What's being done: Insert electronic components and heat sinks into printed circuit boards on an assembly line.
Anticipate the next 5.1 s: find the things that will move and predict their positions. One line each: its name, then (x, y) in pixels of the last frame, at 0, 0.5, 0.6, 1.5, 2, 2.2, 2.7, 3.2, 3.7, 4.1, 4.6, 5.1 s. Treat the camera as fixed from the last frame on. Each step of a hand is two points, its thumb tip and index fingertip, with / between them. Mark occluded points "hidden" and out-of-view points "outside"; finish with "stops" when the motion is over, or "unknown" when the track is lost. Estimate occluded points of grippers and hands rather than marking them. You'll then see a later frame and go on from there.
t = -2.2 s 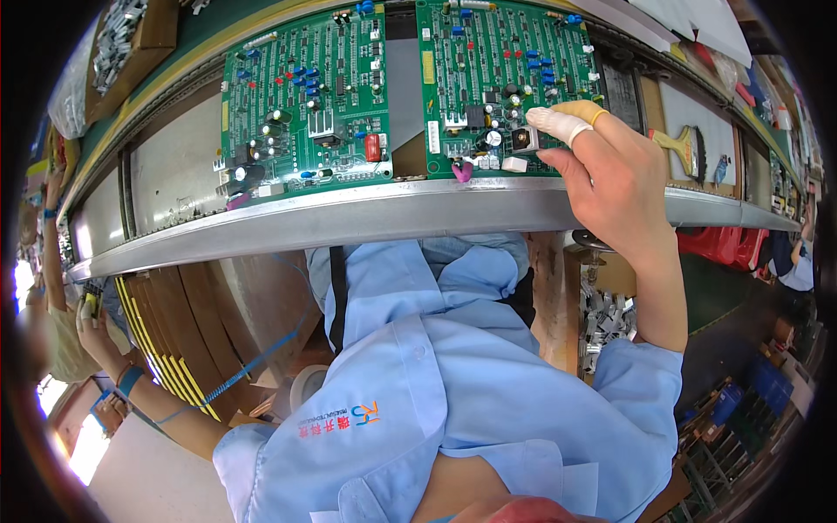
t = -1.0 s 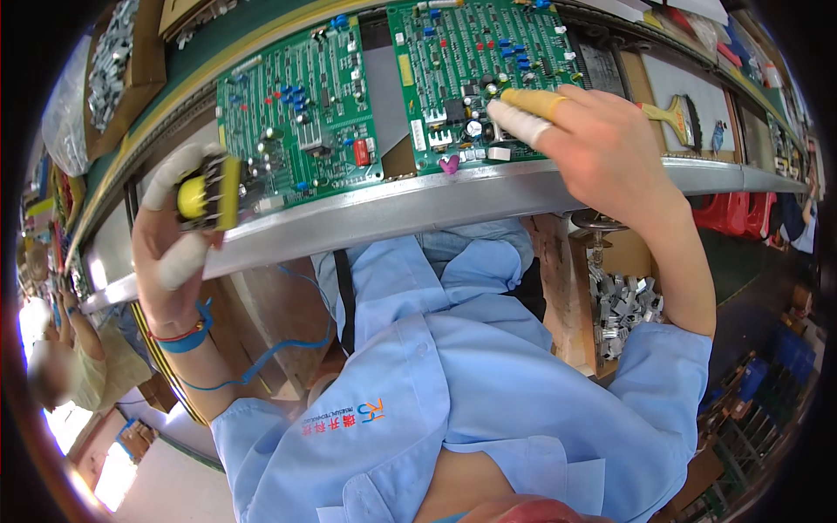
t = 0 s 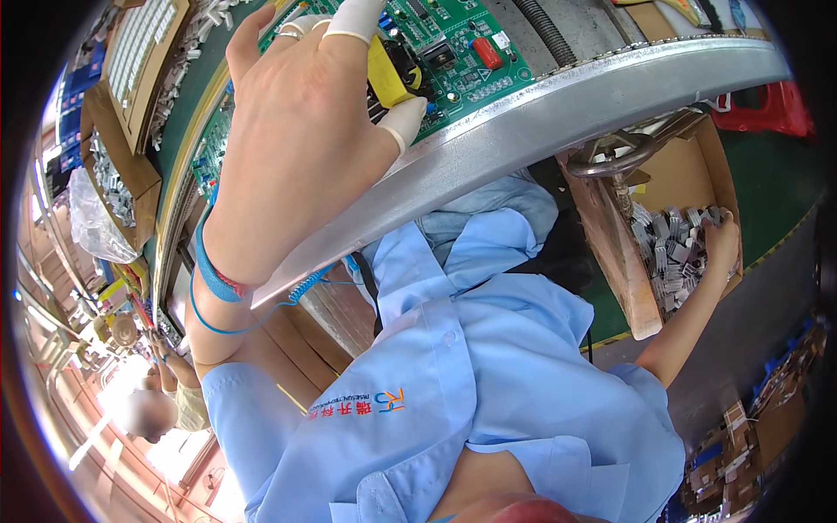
yellow transformer: (391, 71) (392, 81) (397, 81) (368, 97) (368, 97) (368, 97) (368, 97) (368, 97) (368, 97) (368, 97) hidden hidden
small metal heat sink: hidden (714, 215) (714, 213) (656, 131) outside (277, 119) (229, 218) (250, 224) (256, 224) (256, 222) (260, 217) (257, 225)
yellow transformer: hidden hidden hidden hidden hidden hidden (204, 359) (234, 323) (231, 323) (234, 321) stops
left hand: (394, 103)/outside (414, 105)/(369, 4) (408, 97)/(360, 7) (216, 246)/(178, 238) (242, 351)/(239, 356) (245, 345)/(233, 344) (201, 364)/(198, 357) (215, 336)/(209, 306) (235, 350)/(217, 304) (235, 347)/(224, 299) (240, 342)/(229, 296) (242, 338)/(232, 295)
right hand: (707, 219)/(723, 210) (706, 222)/(718, 212) (707, 221)/(717, 210) (772, 111)/(760, 71) outside (241, 126)/(247, 68) (224, 217)/(217, 206) (263, 216)/(236, 225) (267, 217)/(240, 223) (266, 217)/(240, 219) (269, 212)/(240, 213) (263, 214)/(236, 225)

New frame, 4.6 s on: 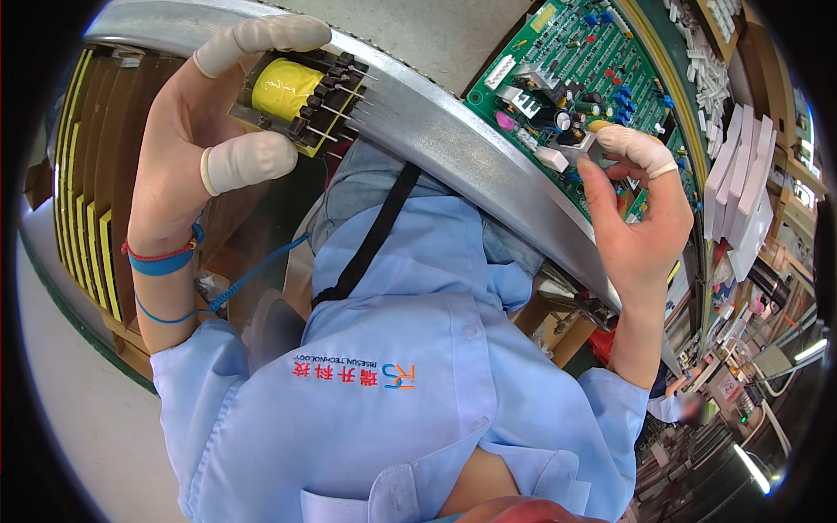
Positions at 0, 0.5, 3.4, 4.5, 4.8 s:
green circuit board: (689, 209) (689, 209) (689, 209) (700, 282) (711, 318)
green circuit board: (583, 101) (583, 101) (583, 101) (640, 173) (670, 227)
yellow transformer: (301, 97) (311, 101) (536, 99) (697, 340) (697, 340)
left hand: (290, 162)/(302, 29) (333, 174)/(315, 38) (598, 175)/(669, 143) (622, 143)/(620, 54) (661, 222)/(660, 153)
right hand: (585, 163)/(603, 137) (590, 163)/(601, 140) (738, 187)/(759, 177) (516, 208)/(525, 206) (593, 257)/(602, 244)

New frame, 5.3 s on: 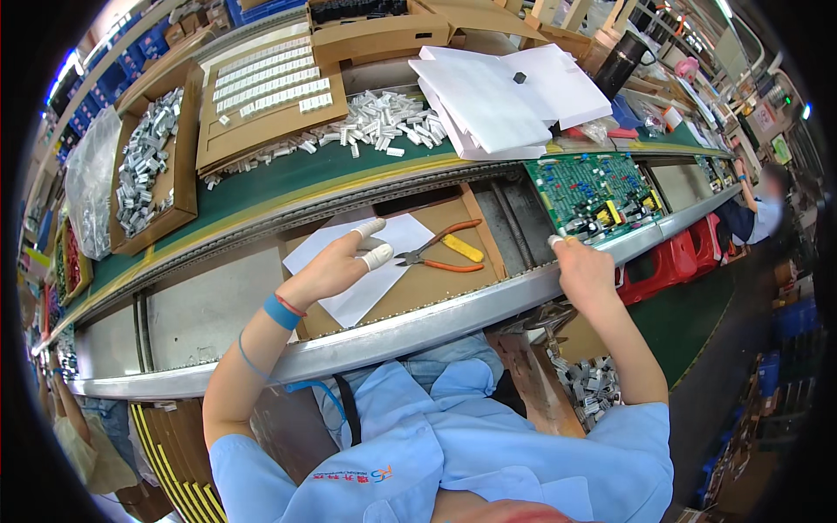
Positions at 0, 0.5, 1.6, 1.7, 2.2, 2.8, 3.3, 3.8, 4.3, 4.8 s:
green circuit board: (625, 190) (646, 180) stops
green circuit board: (572, 196) (612, 189) stops
open white cardboard box with paper: (513, 92) (505, 87) (518, 70) (516, 77) (446, 72) (195, 133) (140, 262) (149, 298) (162, 276) (143, 295)
small black square component: (519, 77) (519, 77) hidden hidden hidden (539, 117) (422, 88) (427, 69) (464, 79) (456, 90)
left hand: (389, 251)/(378, 222) (448, 107)/(437, 104) (454, 46)/(464, 46) (445, 44)/(462, 42) (404, 40)/(435, 33) (103, 249)/(109, 233) (101, 383)/(96, 363) (151, 447)/(144, 427) (176, 469)/(170, 447) (186, 496)/(176, 469)
right hand: (567, 257)/(560, 248) (558, 117)/(559, 103) (591, 110)/(592, 100) (580, 112)/(583, 103) (567, 119)/(569, 110) (536, 122)/(544, 101) (426, 97)/(410, 80) (429, 73)/(424, 55) (464, 78)/(458, 69) (456, 72)/(457, 63)

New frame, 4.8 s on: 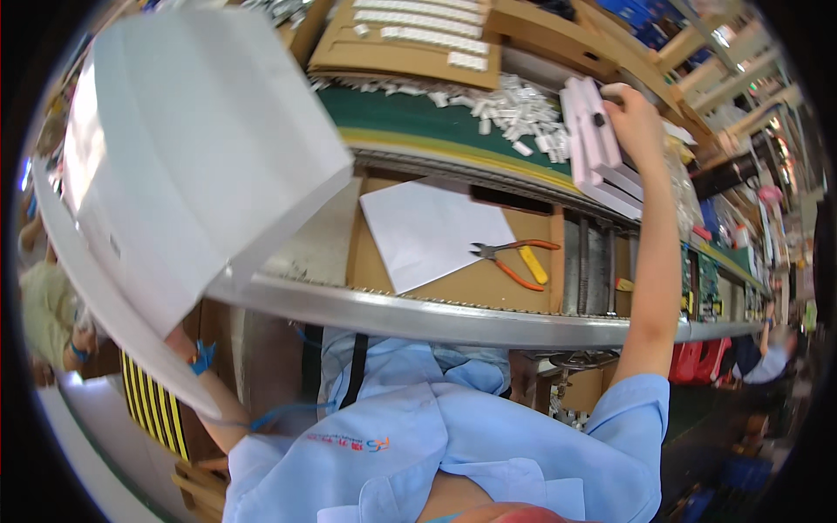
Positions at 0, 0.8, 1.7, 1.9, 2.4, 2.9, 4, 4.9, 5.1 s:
open white cardboard box with paper: (190, 170) hidden (223, 514) (231, 518) (231, 518) (231, 518) (231, 518) hidden hidden
green circuit board: hidden (141, 204) (141, 204) (141, 204) (141, 204) (141, 204) (203, 198) (451, 235) (459, 241)
green circuit board: hidden hidden hidden hidden hidden (112, 203) (149, 208) (328, 216) (338, 218)
right hand: (606, 105)/(609, 96) (516, 160)/(507, 148) (528, 151)/(532, 138) (531, 153)/(533, 140) (529, 169)/(524, 153) (537, 188)/(532, 169) (536, 160)/(542, 136) (528, 139)/(531, 131) (525, 140)/(527, 133)

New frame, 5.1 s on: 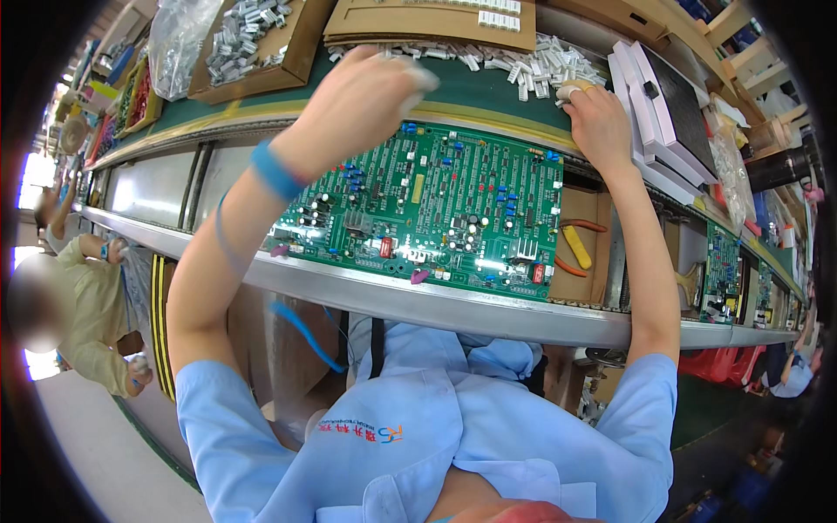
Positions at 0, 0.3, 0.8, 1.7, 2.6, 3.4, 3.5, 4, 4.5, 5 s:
white plastic connector: hidden hidden (496, 64) hidden hidden (454, 249) stops
white ceramic resistor: hidden (562, 99) (545, 101) (546, 96) hidden (512, 144) stops
left hand: (410, 96)/(427, 82) (470, 68)/(474, 68) (465, 73)/(471, 64) (337, 73)/(334, 72) (329, 109)/(336, 102) (440, 245)/(421, 246) (442, 244)/(423, 245) (493, 104)/(475, 99) (512, 77)/(502, 70) (266, 182)/(266, 186)
right hand: (569, 109)/(571, 101) (562, 105)/(566, 96) (557, 105)/(564, 98) (545, 99)/(548, 93) (506, 150)/(507, 145) (564, 97)/(569, 96) (564, 97)/(569, 96) (569, 104)/(567, 103) (569, 98)/(572, 99) (576, 94)/(578, 87)

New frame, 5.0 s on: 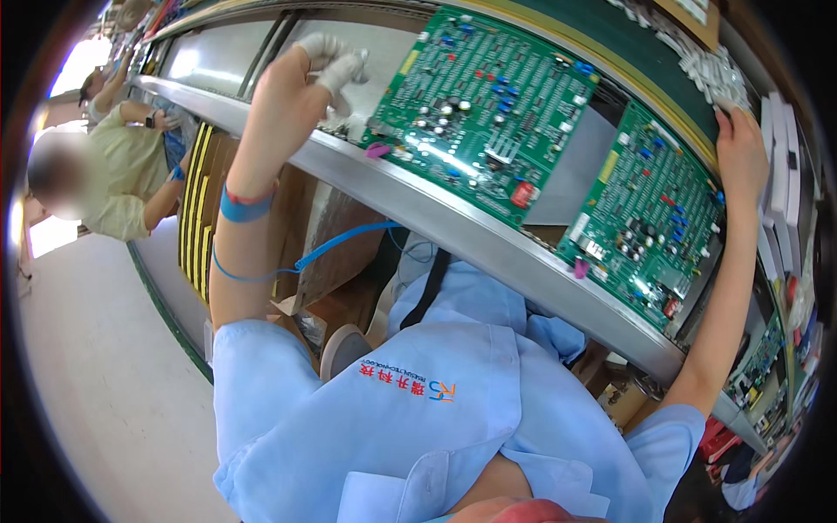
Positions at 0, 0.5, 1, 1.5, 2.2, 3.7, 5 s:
white plastic connector: (360, 63) (366, 125) (389, 121) stops
white ceramic resistor: hidden (733, 108) (728, 103) (499, 16) (477, 21) (502, 26) (502, 26)
black rectangular component: hidden hidden hidden hidden hidden (716, 183) (696, 227)
left hand: (369, 58)/(366, 63) (376, 102)/(361, 103) (370, 82)/(348, 89) outside outside outside outside
right hand: (731, 117)/(733, 112) (732, 117)/(736, 111) (727, 108)/(731, 102) (526, 18)/(522, 14) (511, 23)/(506, 18) (719, 198)/(732, 160) (691, 236)/(688, 198)

